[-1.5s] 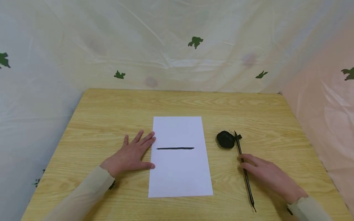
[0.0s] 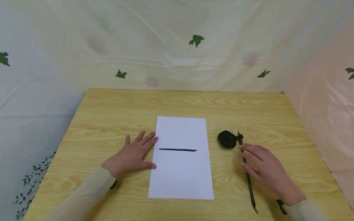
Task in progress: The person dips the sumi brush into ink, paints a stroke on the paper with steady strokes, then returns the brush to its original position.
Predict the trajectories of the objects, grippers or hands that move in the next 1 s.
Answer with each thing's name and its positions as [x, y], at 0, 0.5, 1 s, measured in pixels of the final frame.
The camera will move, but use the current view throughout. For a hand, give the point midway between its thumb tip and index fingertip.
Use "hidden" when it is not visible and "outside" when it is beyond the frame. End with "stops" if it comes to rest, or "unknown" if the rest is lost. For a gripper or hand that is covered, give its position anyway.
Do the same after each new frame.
right hand: [240, 159] [228, 161] [235, 155]

